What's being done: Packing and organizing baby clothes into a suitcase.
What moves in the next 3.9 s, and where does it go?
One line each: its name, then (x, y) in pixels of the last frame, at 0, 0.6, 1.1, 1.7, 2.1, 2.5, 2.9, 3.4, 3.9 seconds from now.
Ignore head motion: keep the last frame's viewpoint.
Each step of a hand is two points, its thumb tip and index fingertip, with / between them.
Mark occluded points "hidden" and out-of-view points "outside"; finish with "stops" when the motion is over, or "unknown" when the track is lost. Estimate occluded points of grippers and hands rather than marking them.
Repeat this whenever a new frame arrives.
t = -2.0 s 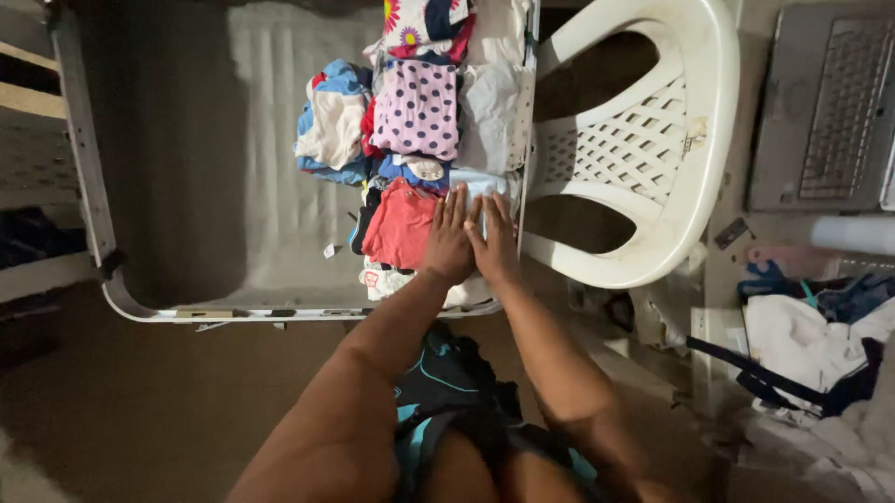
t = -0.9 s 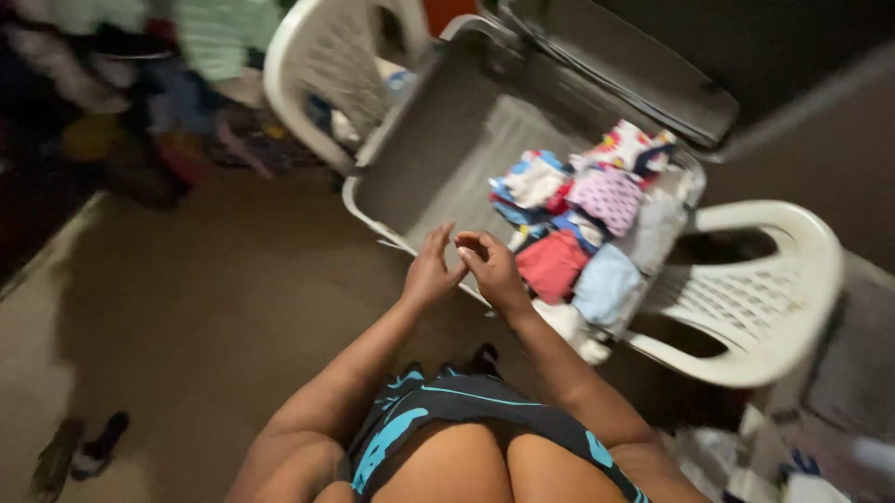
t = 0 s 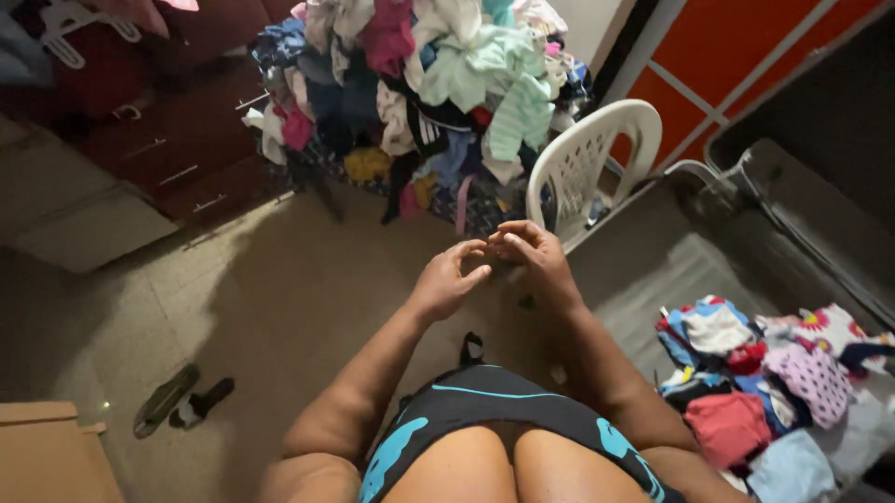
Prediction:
pink baby pants: hidden hidden outside outside outside outside (814, 46) (766, 136) (745, 201)
left hand: (488, 270)/(485, 247) (426, 112)/(418, 87) outside outside outside outside (647, 99)/(647, 85) (785, 60)/(838, 56) (811, 173)/(841, 175)
right hand: (509, 237)/(500, 230) (503, 74)/(493, 70) outside outside outside outside outside (840, 240)/(835, 226) (784, 217)/(795, 201)

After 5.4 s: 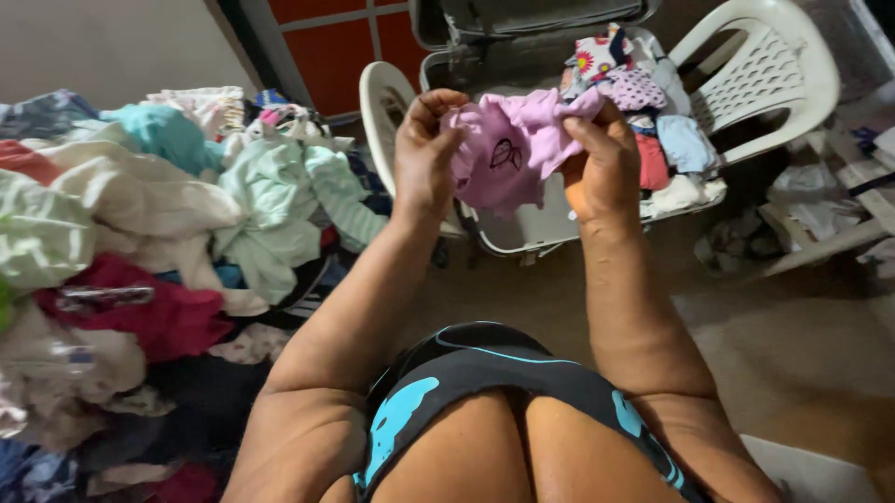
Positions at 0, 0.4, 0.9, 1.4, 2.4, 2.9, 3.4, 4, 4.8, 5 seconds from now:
pink baby pants: (515, 147) (643, 148) (776, 156) (697, 157) (665, 79) (642, 75) (692, 50) outside (699, 27) (700, 37)
left hand: (464, 129)/(455, 96) (659, 145)/(646, 98) (738, 135)/(753, 97) (648, 107)/(655, 78) (648, 88)/(645, 100) (634, 58)/(638, 73) (663, 33)/(665, 45) (708, 44)/(701, 43) (691, 54)/(693, 34) (696, 56)/(700, 34)
right hand: (572, 125)/(576, 100) (646, 171)/(649, 148) (829, 178)/(842, 127) (727, 193)/(711, 168) (696, 52)/(692, 26) (641, 93)/(635, 81) (707, 57)/(693, 51) (755, 3)/outside (697, 52)/(714, 29) (686, 72)/(701, 54)

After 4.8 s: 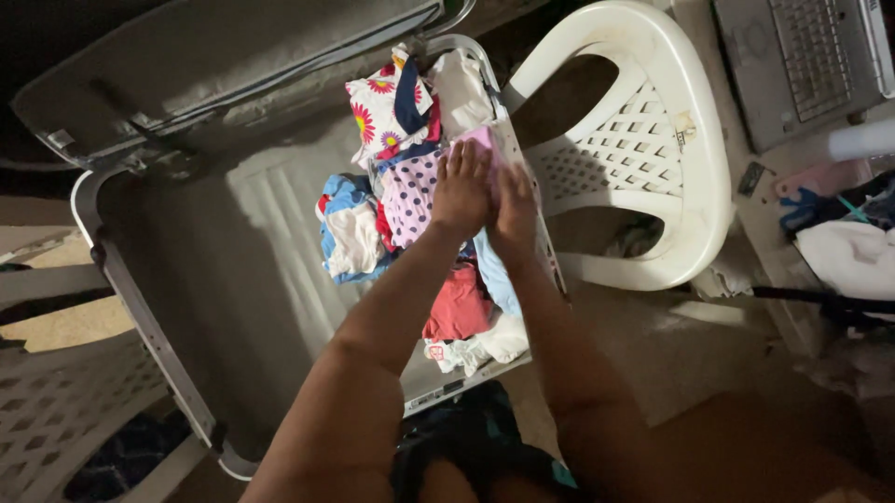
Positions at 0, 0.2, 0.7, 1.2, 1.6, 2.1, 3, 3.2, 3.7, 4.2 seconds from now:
pink baby pants: (482, 156) (492, 165) (493, 177) (489, 167) (490, 174) (500, 186) (502, 166) (496, 171) (516, 197) (516, 197)
left hand: (485, 184)/(486, 147) (493, 188)/(497, 147) (488, 187)/(493, 145) (490, 184)/(492, 141) (499, 183)/(492, 138) (495, 169)/(502, 120) (504, 157)/(506, 131) (505, 160)/(504, 124) (429, 257)/(414, 207) (341, 491)/(320, 448)
right hand: (484, 200)/(504, 163) (481, 214)/(500, 185) (506, 180)/(515, 157) (487, 179)/(506, 152) (507, 184)/(511, 165) (523, 187)/(528, 163) (491, 188)/(510, 163) (486, 188)/(510, 165) (450, 258)/(461, 228) (354, 460)/(355, 427)

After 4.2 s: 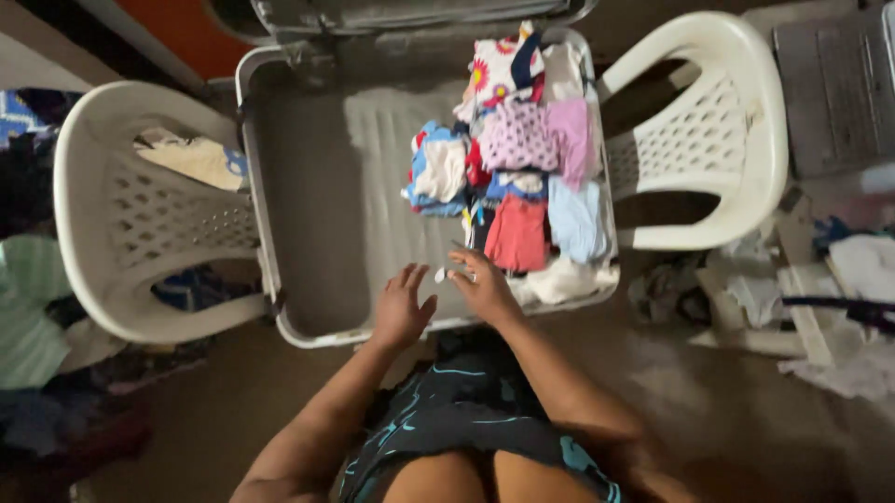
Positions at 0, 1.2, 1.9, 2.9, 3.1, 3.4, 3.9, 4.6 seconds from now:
left hand: (433, 300)/(424, 265) (537, 330)/(540, 308) (533, 318)/(529, 313) (525, 317)/(522, 311) (533, 322)/(524, 307) (541, 321)/(532, 299) (522, 306)/(507, 302) (523, 320)/(507, 312)
right hand: (449, 274)/(452, 254) (550, 300)/(553, 279) (579, 290)/(582, 279) (567, 289)/(562, 280) (552, 302)/(560, 285) (540, 296)/(545, 286) (512, 281)/(516, 282) (510, 268)/(513, 262)

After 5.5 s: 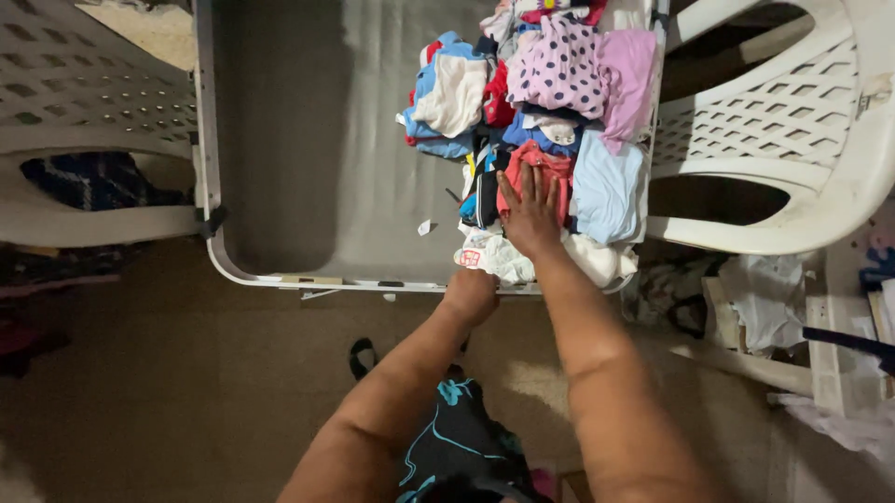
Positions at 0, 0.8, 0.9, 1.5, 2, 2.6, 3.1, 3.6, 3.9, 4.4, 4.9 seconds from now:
left hand: (494, 299)/(490, 291) (352, 284)/(334, 247) (263, 326)/(252, 286) outside unknown
right hand: (500, 213)/(499, 170) (373, 300)/(362, 275) (296, 344)/(287, 314) outside unknown

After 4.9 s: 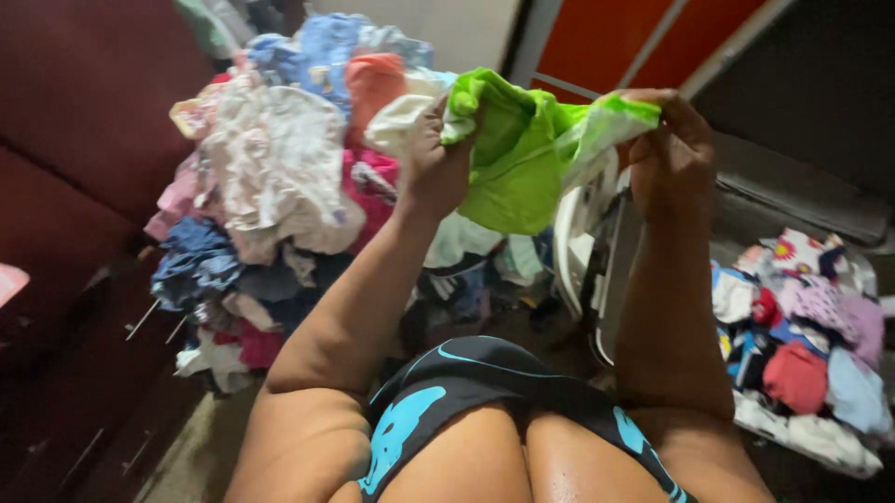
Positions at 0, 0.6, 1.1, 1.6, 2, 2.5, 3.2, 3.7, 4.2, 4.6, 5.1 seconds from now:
lime green and white baby garment: (529, 147) (651, 221) (616, 311) (630, 266) (626, 310) (755, 331) outside (813, 352) (863, 279) (810, 267) (812, 275)
left hand: (481, 111)/(491, 95) (707, 189)/(726, 165) (691, 259)/(699, 235) (626, 217)/(622, 216) (630, 227)/(622, 214) (769, 394)/(793, 302) outside/(890, 333) (847, 302)/(887, 315) outside (839, 302)/(852, 296) (808, 266)/(854, 255)
right hand: (643, 124)/(631, 108) (727, 254)/(717, 237) (671, 272)/(661, 256) (705, 264)/(688, 249) (723, 300)/(717, 276) (871, 340)/(848, 308) outside outside outside outside outside

